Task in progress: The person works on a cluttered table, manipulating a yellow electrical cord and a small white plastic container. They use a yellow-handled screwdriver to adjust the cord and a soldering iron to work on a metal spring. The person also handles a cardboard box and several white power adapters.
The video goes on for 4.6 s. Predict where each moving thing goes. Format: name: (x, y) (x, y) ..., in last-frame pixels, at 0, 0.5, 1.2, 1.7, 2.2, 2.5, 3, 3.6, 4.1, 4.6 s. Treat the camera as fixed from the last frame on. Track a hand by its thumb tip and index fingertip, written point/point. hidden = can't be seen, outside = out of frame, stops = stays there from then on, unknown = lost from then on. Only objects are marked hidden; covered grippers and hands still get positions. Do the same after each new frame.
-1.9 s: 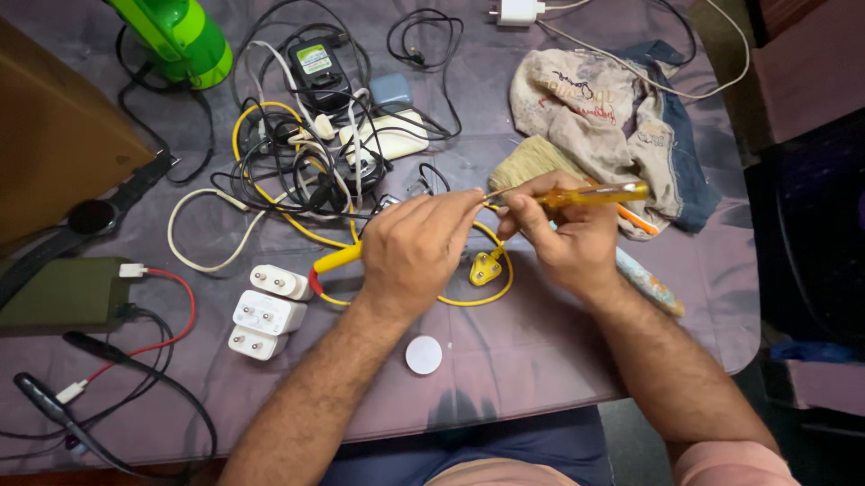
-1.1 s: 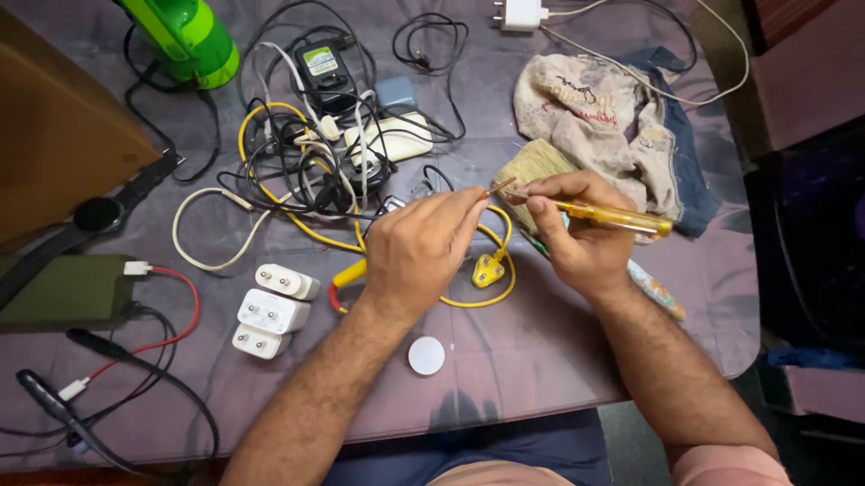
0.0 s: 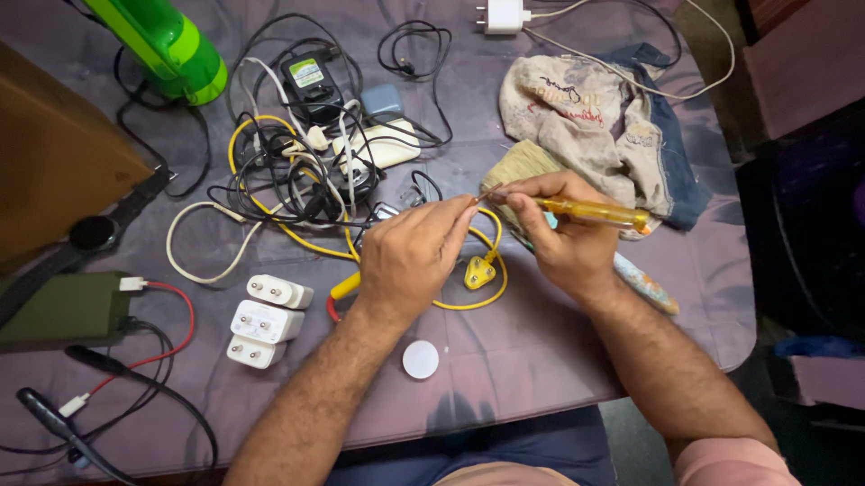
yellow-handled screwdriver: (574, 209) (559, 213) (581, 213) (568, 217) (557, 223) (558, 219) (557, 225) (568, 218) (587, 215) (571, 215)

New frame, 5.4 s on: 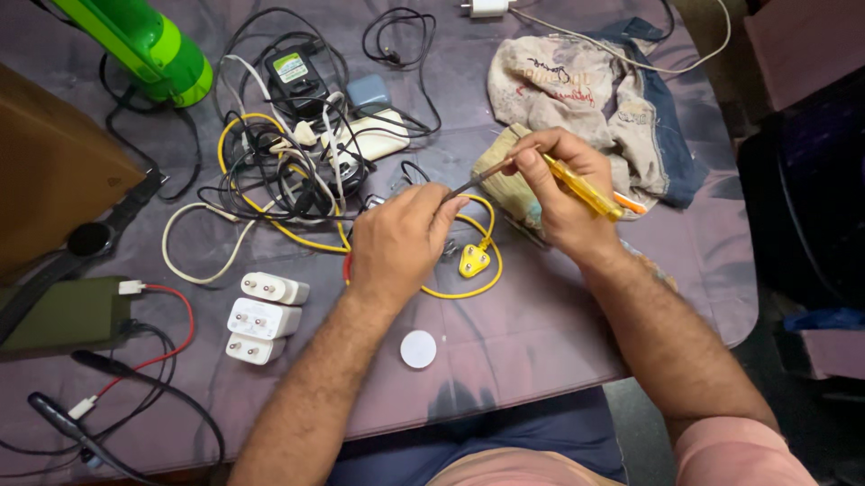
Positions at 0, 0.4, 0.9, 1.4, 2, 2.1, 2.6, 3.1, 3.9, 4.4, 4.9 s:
yellow soldering iron with cord: (412, 220) (431, 218) (440, 216) (437, 212) (417, 197) (418, 199) (415, 197) (395, 192) hidden hidden (355, 157)
yellow-handled screwdriver: (570, 180) (584, 181) (586, 178) (547, 192) (577, 163) (573, 160) (551, 142) (551, 153) (551, 171) stops
left hand: (467, 204)/(445, 199) (472, 208)/(443, 208) (474, 208)/(446, 206) (463, 204)/(437, 203) (435, 178)/(413, 189) (439, 179)/(414, 185) (435, 187)/(412, 181) (393, 152)/(379, 143) (243, 323)/(142, 302) outside (352, 70)/(320, 39)
right hand: (519, 155)/(513, 156) (530, 150)/(524, 152) (536, 146)/(527, 149) (489, 185)/(487, 157) (538, 133)/(528, 133) (529, 136)/(539, 136) (550, 140)/(537, 112) (535, 147)/(517, 120) (477, 279)/(471, 257) (754, 82)/(751, 64) outside

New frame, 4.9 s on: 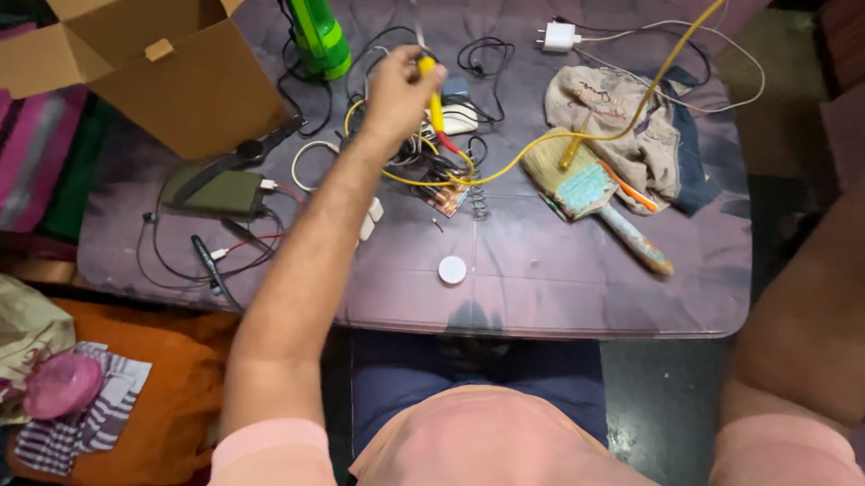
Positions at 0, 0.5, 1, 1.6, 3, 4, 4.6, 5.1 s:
yellow soldering iron with cord: (431, 84) (592, 142) stops
metal coil spring: (478, 197) (478, 197) (478, 197) (478, 197) (478, 197) (478, 197) (479, 173) (479, 157)
tangle of black and white cables: (399, 132) (399, 132) (386, 131) (392, 101) (417, 116) (416, 113) (400, 99) (402, 104)
left hand: (441, 71)/(426, 53) (485, 112)/(475, 88) (384, 185)/(381, 170) (382, 129)/(375, 120) (437, 84)/(449, 85) (406, 119)/(409, 44) (435, 106)/(445, 106) (401, 54)/(402, 43)
right hand: (827, 9)/outside (635, 82)/(639, 77) (437, 209)/(434, 190) (441, 146)/(430, 140) (755, 7)/(755, 22) (649, 91)/(674, 28) (457, 143)/(451, 109) (483, 175)/(481, 148)

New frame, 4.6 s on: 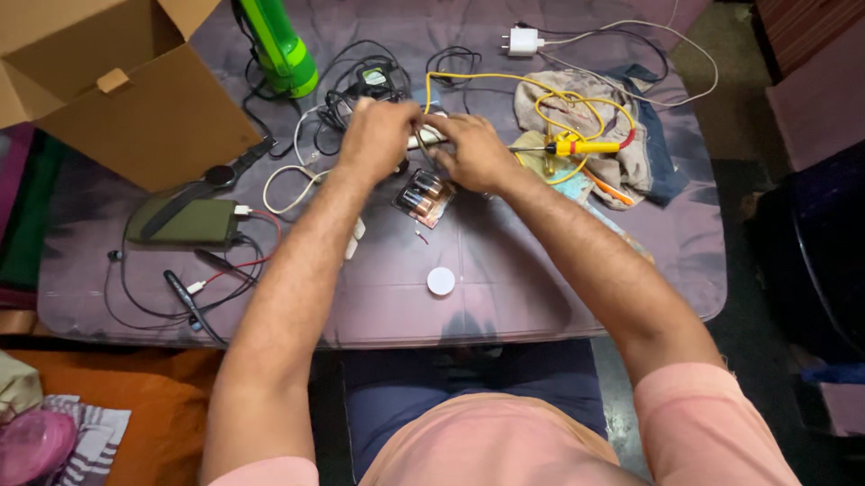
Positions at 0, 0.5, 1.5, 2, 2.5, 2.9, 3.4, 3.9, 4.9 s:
metal coil spring: (462, 171) (457, 168) (493, 214) (507, 267) (489, 276) (477, 269) (473, 264) (487, 240) (499, 240)
open cardboard box: (124, 88) (124, 88) (124, 88) (124, 88) (124, 88) (124, 88) (124, 88) (124, 88) (146, 132)
tangle of black and white cables: (372, 115) (375, 120) (361, 137) stops
left hand: (408, 120)/(419, 119) (370, 70)/(369, 59) (473, 221)/(467, 185) (479, 254)/(476, 251) (441, 272)/(451, 270) (433, 264)/(429, 254) (430, 259)/(429, 242) (275, 154)/(236, 120) (221, 202)/(220, 180)
right hand: (435, 155)/(425, 122) (464, 185)/(460, 158) (512, 226)/(507, 209) (529, 283)/(519, 259) (504, 288)/(498, 268) (495, 279)/(487, 260) (485, 279)/(487, 256) (501, 256)/(505, 236) (508, 253)/(514, 239)

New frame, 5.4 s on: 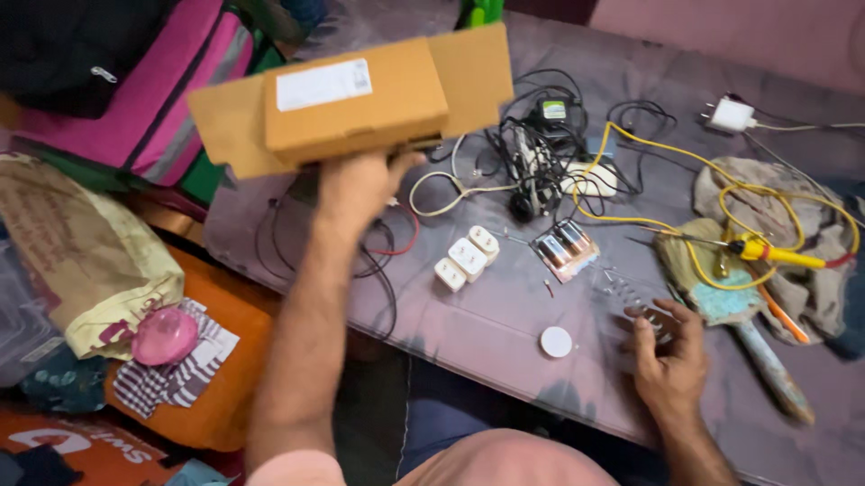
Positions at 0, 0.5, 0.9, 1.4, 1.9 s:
open cardboard box: (354, 105) (337, 78) (328, 80) (349, 84) (349, 94)
left hand: (412, 150)/(398, 138) (402, 77)/(390, 73) (397, 66)/(382, 57) (375, 45)/(369, 42) (319, 6)/(314, 4)

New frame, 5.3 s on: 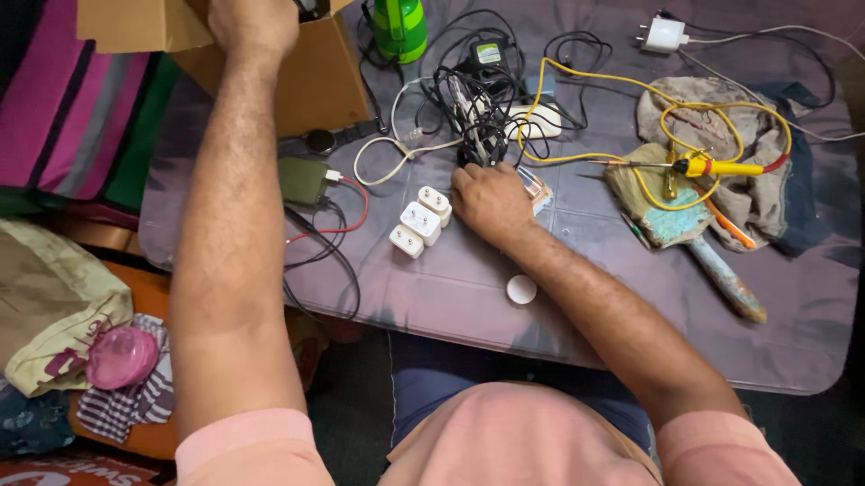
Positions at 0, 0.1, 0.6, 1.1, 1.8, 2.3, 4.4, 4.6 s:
open cardboard box: (270, 57) (270, 57) (270, 57) (288, 21) (297, 25) (306, 39) (290, 46) (290, 46)
right hand: (455, 189)/(463, 188) (455, 187)/(464, 186) (561, 204)/(571, 194) (631, 260)/(626, 250) (650, 287)/(648, 267) (633, 289)/(660, 277) (593, 266)/(597, 260) (593, 267)/(595, 261)

